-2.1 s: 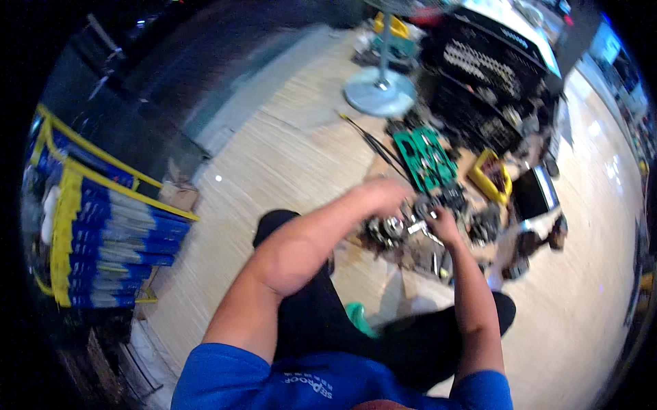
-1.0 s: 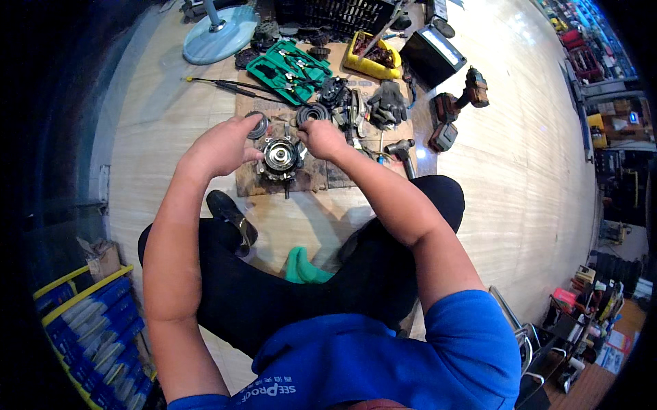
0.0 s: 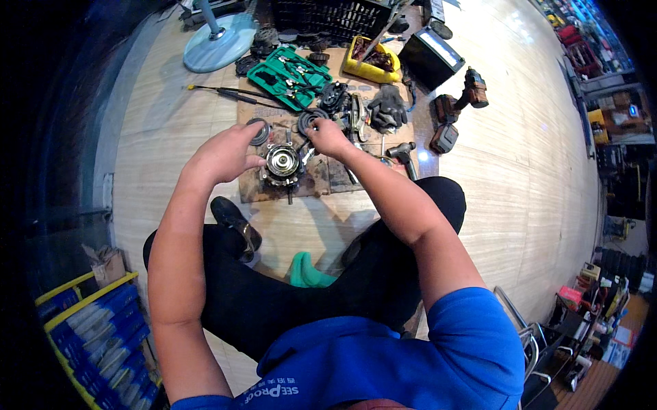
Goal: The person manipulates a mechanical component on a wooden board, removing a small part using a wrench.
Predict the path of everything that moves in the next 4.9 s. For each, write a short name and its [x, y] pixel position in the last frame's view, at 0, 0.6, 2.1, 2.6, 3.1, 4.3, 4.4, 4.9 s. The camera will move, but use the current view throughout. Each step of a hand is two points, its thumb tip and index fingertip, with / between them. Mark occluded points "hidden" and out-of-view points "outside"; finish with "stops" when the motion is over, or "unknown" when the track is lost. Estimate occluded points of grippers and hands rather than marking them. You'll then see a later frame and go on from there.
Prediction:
small metal wrench: [311, 126] [307, 137] [314, 142] [314, 133] stops
right hand: [305, 133]/[311, 131] [310, 145]/[310, 130] [312, 150]/[316, 138] [305, 133]/[319, 140] [306, 142]/[312, 136] [304, 140]/[319, 137] stops

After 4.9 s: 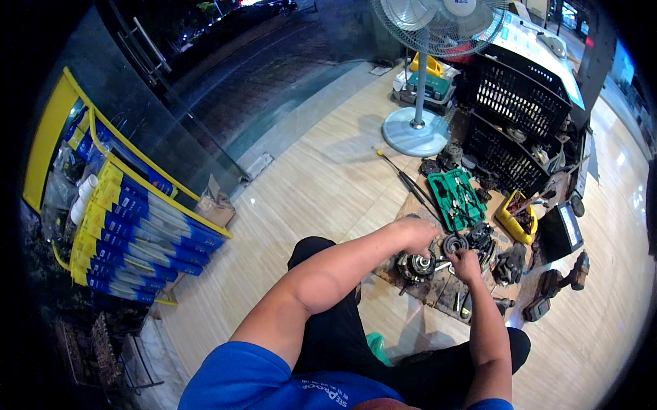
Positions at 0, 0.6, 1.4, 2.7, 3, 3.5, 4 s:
right hand: [449, 254]/[456, 259] [450, 253]/[451, 255] [449, 257]/[450, 253] [451, 249]/[453, 254] [445, 260]/[450, 251] [447, 259]/[457, 262] [442, 262]/[442, 254]

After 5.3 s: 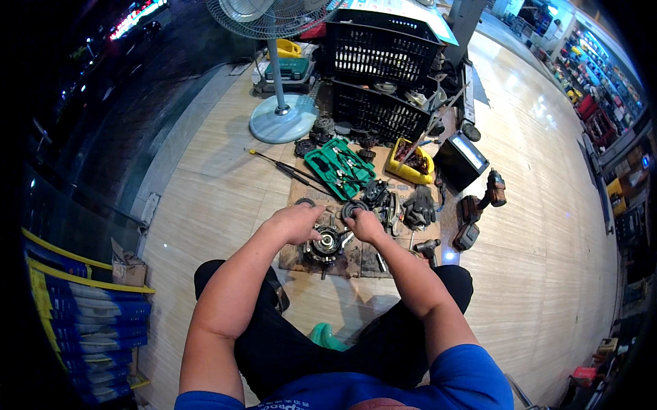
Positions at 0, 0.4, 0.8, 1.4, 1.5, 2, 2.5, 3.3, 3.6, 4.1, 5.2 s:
small metal wrench: [351, 216] [349, 221] [350, 219] [346, 217] [349, 219] [350, 210] [349, 230] [344, 233] [343, 234] [347, 235] [351, 233]
left hand: [318, 240]/[321, 208] [319, 239]/[323, 211] [319, 239]/[322, 213] [319, 240]/[323, 212] [315, 242]/[320, 215] [314, 243]/[318, 213] [314, 254]/[319, 226] [328, 258]/[323, 224] [331, 258]/[325, 224] stops
right hand: [345, 220]/[354, 219] [344, 222]/[353, 220] [345, 220]/[352, 220] [343, 219]/[352, 220] [339, 224]/[347, 226] [345, 213]/[350, 216] [347, 230]/[351, 231] [342, 234]/[348, 233] stops

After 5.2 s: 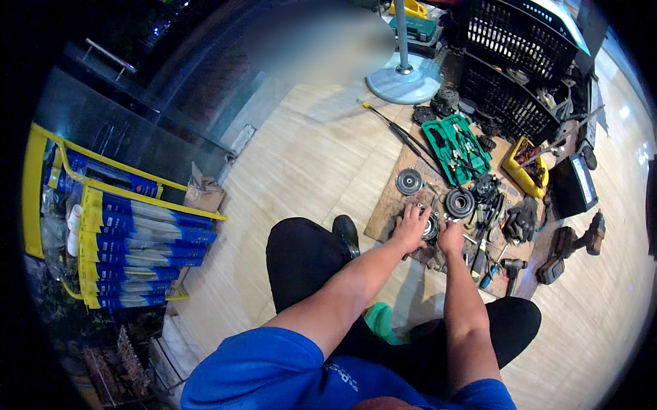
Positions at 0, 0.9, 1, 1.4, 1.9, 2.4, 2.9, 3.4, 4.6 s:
small metal wrench: [448, 222] [447, 219] [451, 220] [477, 220] [444, 242] [444, 240] hidden hidden hidden
left hand: [423, 244]/[428, 206] [422, 246]/[427, 207] [423, 245]/[428, 207] [420, 243]/[428, 204] [421, 202]/[438, 158] [407, 201]/[421, 163] [418, 203]/[431, 164] [417, 205]/[429, 170] [413, 200]/[423, 166]
right hand: [440, 221]/[445, 225] [436, 223]/[441, 229] [437, 223]/[444, 227] [471, 220]/[477, 221] [444, 240]/[448, 241] [448, 240]/[449, 240] [458, 218]/[462, 216] [447, 210]/[454, 204] [444, 213]/[444, 211]

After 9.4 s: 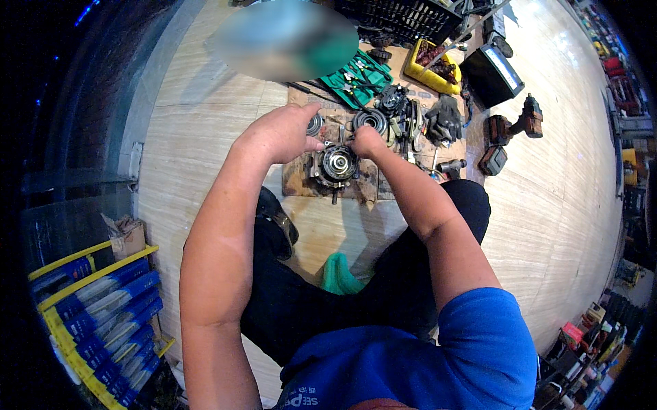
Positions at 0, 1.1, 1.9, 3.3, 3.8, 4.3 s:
left hand: [317, 145]/[316, 106] [320, 148]/[316, 110] [324, 149]/[324, 108] [330, 147]/[327, 117] stops
right hand: [354, 142]/[359, 141] [369, 132]/[372, 130] [362, 121]/[360, 128] [367, 135]/[366, 130] [372, 119]/[366, 117] [373, 135]/[361, 125]

